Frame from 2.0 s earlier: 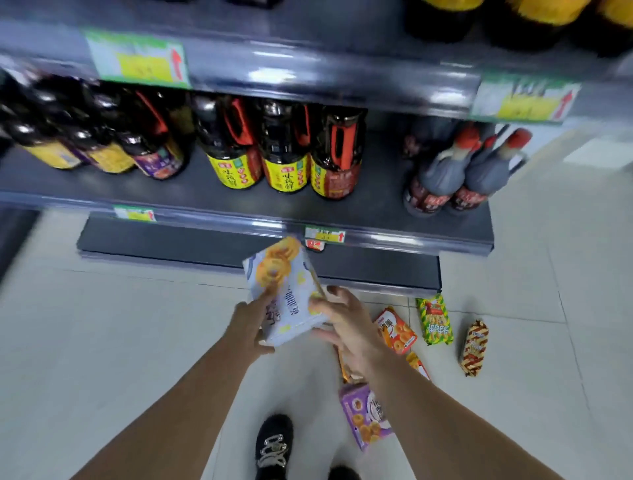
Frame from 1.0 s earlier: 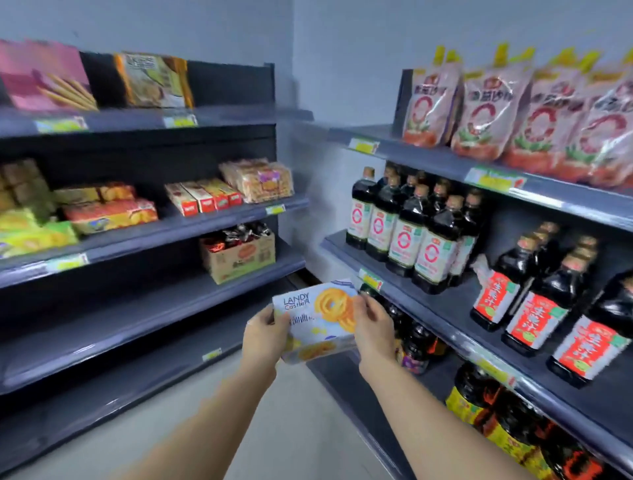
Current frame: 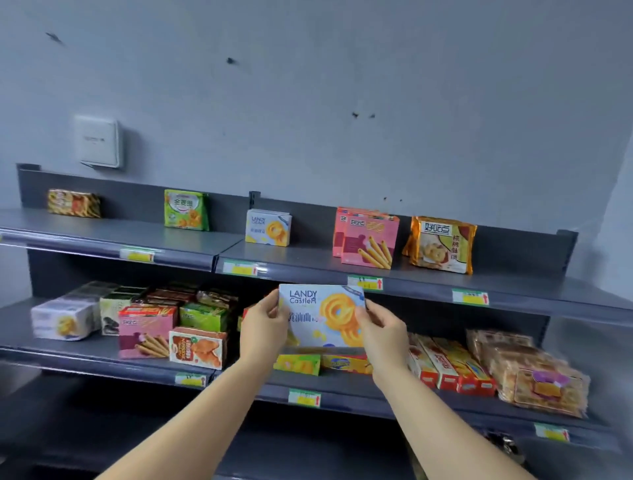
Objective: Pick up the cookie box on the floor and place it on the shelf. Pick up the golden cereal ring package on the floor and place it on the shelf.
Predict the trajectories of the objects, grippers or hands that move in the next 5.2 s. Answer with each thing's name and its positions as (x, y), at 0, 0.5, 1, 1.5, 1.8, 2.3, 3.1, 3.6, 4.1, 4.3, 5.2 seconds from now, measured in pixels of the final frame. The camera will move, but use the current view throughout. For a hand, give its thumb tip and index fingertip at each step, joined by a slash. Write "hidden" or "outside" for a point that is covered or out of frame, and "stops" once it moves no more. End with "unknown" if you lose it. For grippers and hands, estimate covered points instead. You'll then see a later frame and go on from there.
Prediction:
pale blue Landy Castle cookie box: (322, 318) (278, 249) (272, 235) (261, 236) stops
left hand: (284, 302)/(279, 286) (245, 234)/(245, 224) (245, 220)/(245, 215) (241, 210)/(236, 213) (242, 212)/(238, 212) (287, 215)/(292, 211) outside unknown
right hand: (361, 306)/(364, 299) (301, 237)/(307, 234) (289, 229)/(290, 224) (275, 234)/(280, 227) (276, 233)/(280, 226) (315, 237)/(317, 235) outside unknown

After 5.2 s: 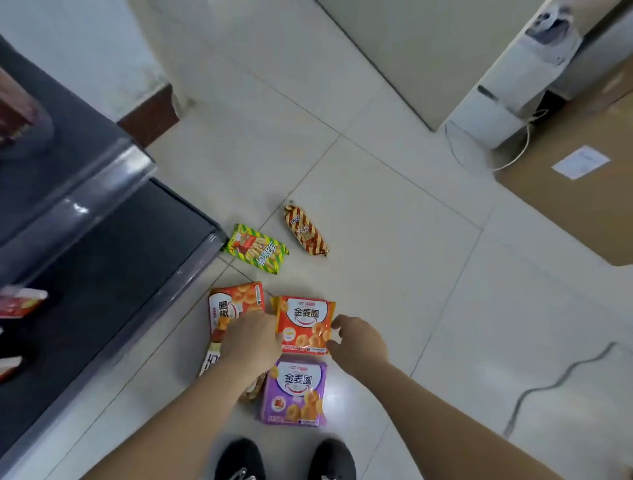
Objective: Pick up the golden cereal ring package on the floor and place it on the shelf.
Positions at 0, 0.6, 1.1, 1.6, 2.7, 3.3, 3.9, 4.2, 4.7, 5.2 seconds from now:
orange golden cereal ring package: (305, 325) (305, 323) (305, 306) (28, 359) hidden hidden hidden hidden hidden hidden
left hand: (282, 326)/(272, 330) (290, 326)/(289, 327) (277, 312)/(274, 305) unknown
right hand: (331, 338)/(331, 325) (318, 332)/(320, 327) (337, 301)/(343, 300) (179, 284)/(224, 254) unknown

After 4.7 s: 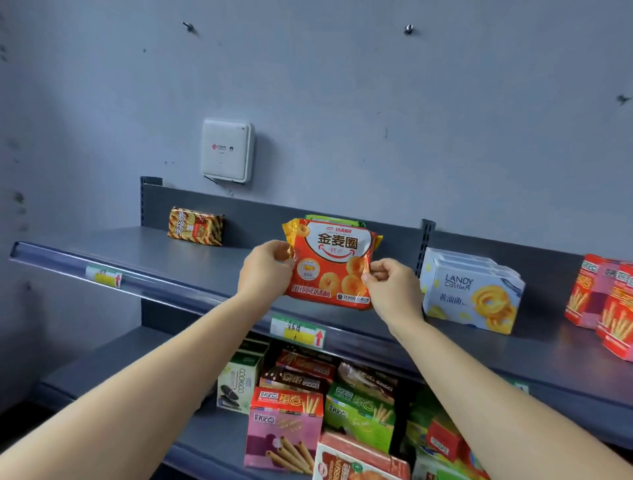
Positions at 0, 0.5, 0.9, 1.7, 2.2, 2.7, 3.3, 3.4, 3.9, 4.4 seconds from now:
orange golden cereal ring package: (331, 262) (306, 246) (305, 239) (300, 240) hidden hidden hidden hidden hidden hidden
left hand: (294, 253)/(294, 244) (286, 252)/(292, 245) (300, 250)/(303, 243) (373, 246)/(375, 237) outside unknown
right hand: (367, 271)/(365, 268) (343, 258)/(342, 255) (346, 255)/(343, 254) (421, 281)/(431, 271) unknown

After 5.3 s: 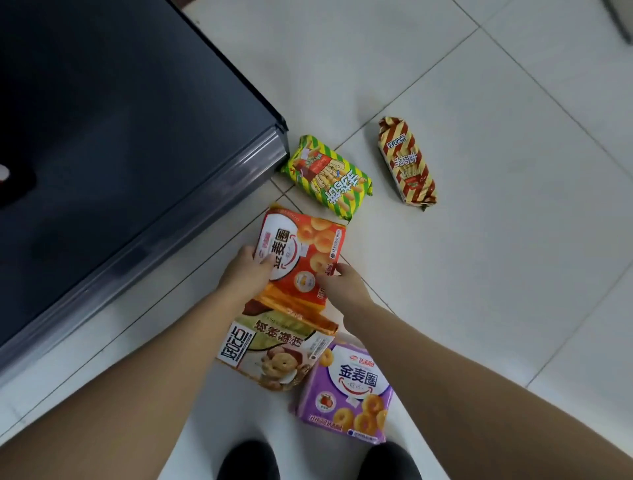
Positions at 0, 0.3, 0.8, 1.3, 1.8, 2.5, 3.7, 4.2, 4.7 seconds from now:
orange golden cereal ring package: (299, 257) (330, 245) hidden hidden hidden hidden hidden hidden hidden
left hand: (273, 253)/(265, 257) (278, 236)/(270, 216) unknown
right hand: (317, 271)/(320, 266) (374, 239)/(369, 267) unknown

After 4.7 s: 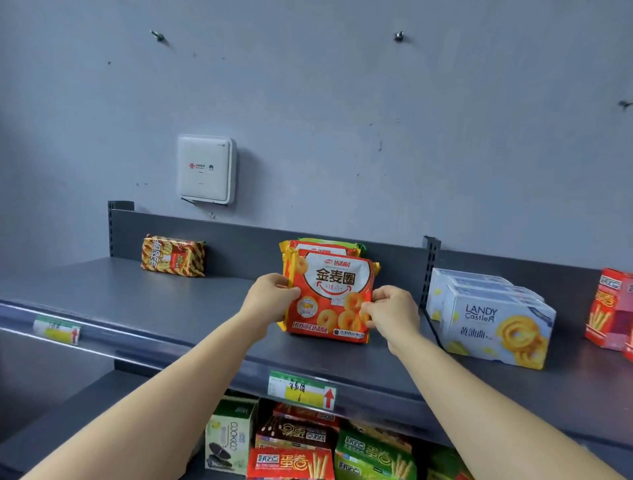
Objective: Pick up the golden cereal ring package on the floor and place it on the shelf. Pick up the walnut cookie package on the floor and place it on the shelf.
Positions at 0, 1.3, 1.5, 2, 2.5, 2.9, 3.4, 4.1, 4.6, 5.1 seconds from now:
orange golden cereal ring package: (330, 295) (311, 286) (311, 286) hidden hidden hidden hidden hidden hidden hidden
left hand: (297, 286)/(293, 283) (497, 325)/(496, 306) outside unknown
right hand: (365, 307)/(363, 300) (597, 378)/(604, 353) outside unknown

